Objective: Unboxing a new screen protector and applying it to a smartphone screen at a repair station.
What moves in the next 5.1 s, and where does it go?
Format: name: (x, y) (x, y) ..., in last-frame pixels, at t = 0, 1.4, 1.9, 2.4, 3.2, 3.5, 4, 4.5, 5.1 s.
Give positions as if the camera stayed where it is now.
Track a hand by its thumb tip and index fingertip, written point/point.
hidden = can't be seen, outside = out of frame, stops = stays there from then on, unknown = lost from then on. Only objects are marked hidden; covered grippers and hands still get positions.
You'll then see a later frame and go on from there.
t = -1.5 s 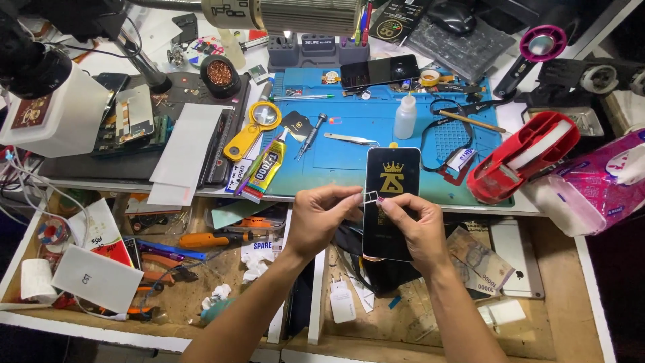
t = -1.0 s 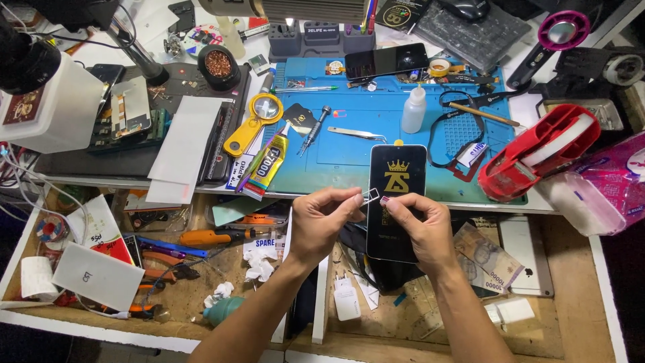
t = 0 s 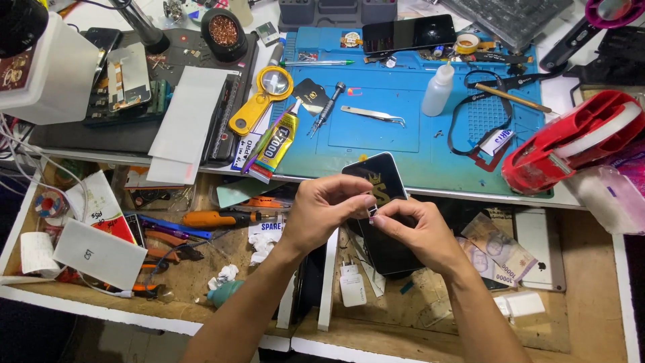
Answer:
mint-green smartphone with gold-logo screen film: (385, 213) (395, 202) (400, 199) (406, 196) (389, 204) (393, 203) (393, 203) (391, 204) (406, 193)
SIM card tray: (371, 210) (371, 194) (379, 195) (387, 211) (376, 208) (377, 206) (375, 206) (371, 220) (388, 200)
small pink SIM card: (372, 220) (382, 207) (390, 198) (393, 196) (384, 199) (380, 199) (380, 198) (387, 198) (396, 197)
left hand: (373, 199)/(374, 187) (366, 188)/(361, 174) (377, 195)/(366, 196) (389, 207)/(384, 203) (380, 198)/(380, 190) (378, 196)/(377, 186) (378, 197)/(377, 189) (381, 207)/(382, 196) (376, 204)/(386, 210)
right hand: (375, 221)/(371, 222) (385, 206)/(380, 208) (391, 200)/(389, 200) (392, 197)/(391, 198) (377, 215)/(374, 214) (378, 211)/(374, 209) (378, 212)/(376, 211) (384, 207)/(376, 214) (397, 195)/(393, 202)

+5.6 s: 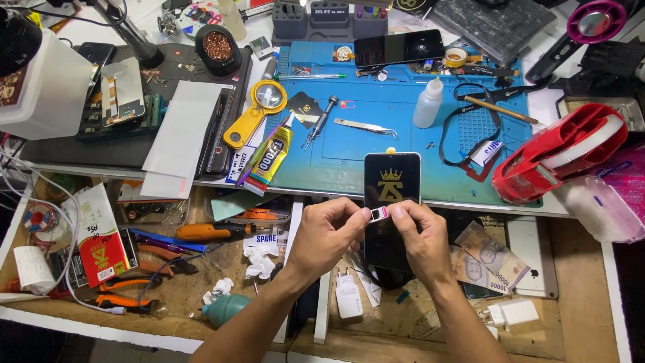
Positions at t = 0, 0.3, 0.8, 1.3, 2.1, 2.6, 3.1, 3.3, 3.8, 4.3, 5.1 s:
mint-green smartphone with gold-logo screen film: (392, 212) (396, 218) (395, 235) (395, 235) (379, 243) (382, 235) (383, 193) (382, 194) (397, 197) (370, 184) (374, 188)
SIM card tray: (378, 214) (353, 200) (348, 201) (348, 200) (336, 206) hidden hidden hidden hidden hidden hidden
small pink SIM card: (384, 212) (360, 197) (354, 198) (354, 197) hidden hidden hidden hidden hidden hidden hidden
left hand: (367, 213)/(369, 228) (343, 197)/(342, 220) (340, 197)/(333, 222) (340, 197)/(334, 220) (314, 210)/(351, 163) (345, 217)/(341, 167) (363, 215)/(376, 184) (366, 214)/(386, 186) (374, 213)/(376, 176) (359, 212)/(342, 175) (358, 219)/(341, 180)
right hand: (392, 207)/(381, 217) (405, 210)/(392, 221) (413, 217)/(404, 224) (416, 221)/(405, 228) (397, 233)/(385, 242) (401, 228)/(381, 234) (411, 227)/(432, 160) (412, 217)/(409, 168) (425, 205)/(410, 170) (408, 217)/(403, 173) (407, 231)/(409, 179)

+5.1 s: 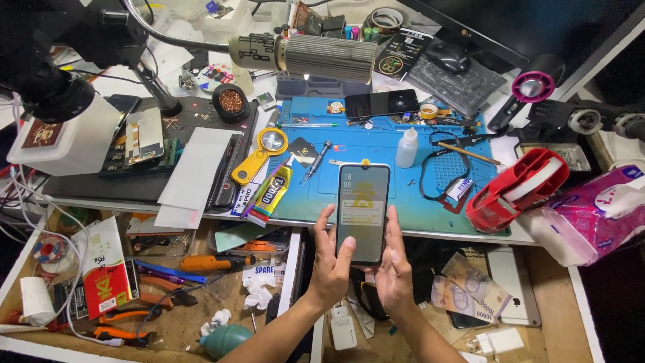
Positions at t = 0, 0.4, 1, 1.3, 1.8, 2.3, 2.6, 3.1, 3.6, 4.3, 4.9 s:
left hand: (349, 240)/(334, 207) (349, 240)/(332, 199) (350, 242)/(327, 199) (355, 242)/(341, 203) (339, 237)/(327, 200) (340, 239)/(323, 200) (346, 242)/(328, 199) (353, 263)/(344, 197) (354, 260)/(340, 200) (353, 260)/(341, 194) (351, 251)/(332, 194)
right hand: (391, 249)/(392, 206) (391, 250)/(389, 208) (389, 250)/(386, 210) (389, 252)/(387, 210) (390, 251)/(385, 209) (388, 254)/(385, 209) (391, 254)/(385, 209) (403, 253)/(395, 204) (403, 248)/(392, 205) (410, 245)/(396, 203) (403, 249)/(393, 205)

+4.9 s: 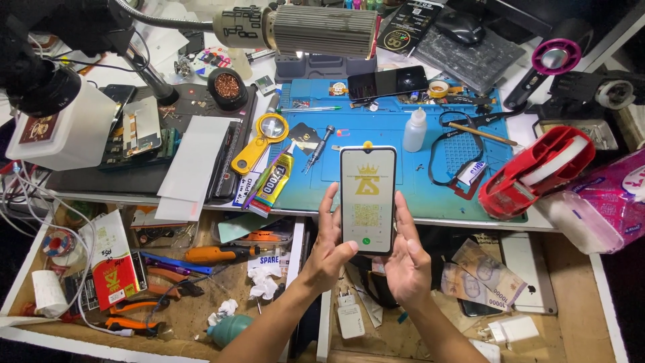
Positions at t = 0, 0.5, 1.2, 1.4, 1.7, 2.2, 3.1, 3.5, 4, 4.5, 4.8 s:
mint-green smartphone with gold-logo screen film: (368, 201) (367, 204) (366, 204) (366, 204) (369, 204) (369, 204) (371, 205) (369, 207) (360, 208) (380, 216) (419, 221)
left hand: (354, 245)/(334, 184) (359, 248)/(329, 187) (360, 251)/(332, 189) (360, 250)/(334, 189) (360, 250)/(340, 199) (362, 252)/(341, 201) (365, 255)/(346, 204) (365, 256)/(343, 203) (366, 257)/(339, 199) (369, 263)/(367, 209) (392, 272)/(402, 272)
right hand: (410, 241)/(399, 194) (405, 245)/(398, 196) (403, 248)/(397, 199) (404, 247)/(398, 198) (409, 247)/(401, 196) (406, 249)/(401, 198) (407, 248)/(403, 199) (405, 249)/(405, 197) (408, 246)/(426, 189) (371, 250)/(398, 189) (433, 239)/(390, 195)

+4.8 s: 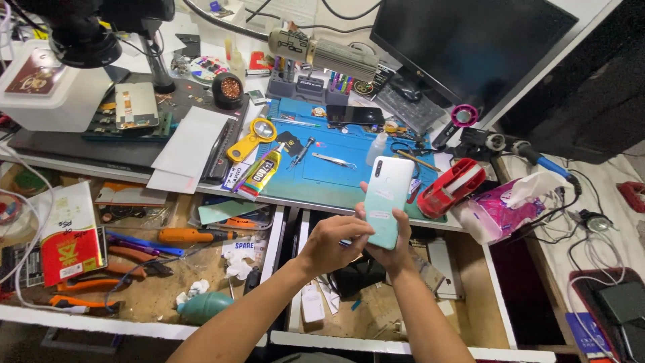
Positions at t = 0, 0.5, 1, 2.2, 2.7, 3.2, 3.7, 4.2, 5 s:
mint-green smartphone with gold-logo screen film: (386, 202) (369, 197) (406, 193) (387, 205) (386, 210) (383, 211) (389, 210) (396, 209) (400, 209)
left hand: (368, 236)/(375, 234) (369, 236)/(365, 198) (367, 223)/(368, 195) (380, 222)/(378, 222) (376, 230)/(371, 232) (380, 231)/(373, 235) (381, 240)/(385, 232) (316, 240)/(320, 238) (283, 215)/(289, 201)
right hand: (397, 211)/(364, 185) (366, 204)/(368, 182) (433, 194)/(381, 171) (416, 200)/(374, 188) (411, 196)/(362, 188) (405, 202)/(358, 189) (419, 202)/(362, 187) (422, 208)/(371, 187) (427, 207)/(372, 186)

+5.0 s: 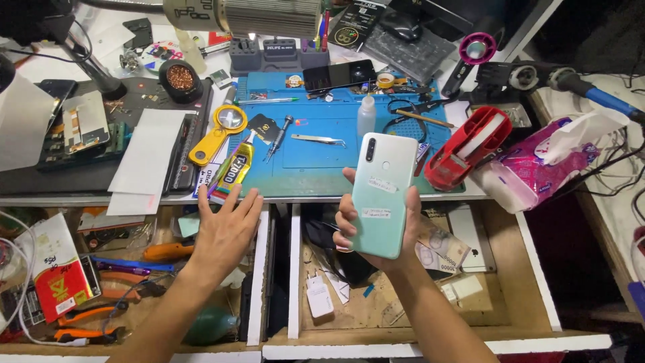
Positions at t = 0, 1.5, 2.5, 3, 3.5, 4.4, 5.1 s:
mint-green smartphone with gold-logo screen film: (383, 196) (376, 199) (362, 207) (371, 204) (370, 204) (364, 204) (359, 206)
left hand: (255, 217)/(260, 199) (237, 202)/(238, 206) (364, 186)/(351, 178) (347, 223)/(342, 214) (341, 219)/(344, 218) (337, 210)/(338, 216) (323, 199)/(336, 198)
right hand: (417, 189)/(345, 171) (412, 192)/(335, 179) (396, 200)/(329, 207) (403, 206)/(351, 174) (396, 213)/(353, 175) (390, 204)/(339, 178) (392, 195)/(339, 184)

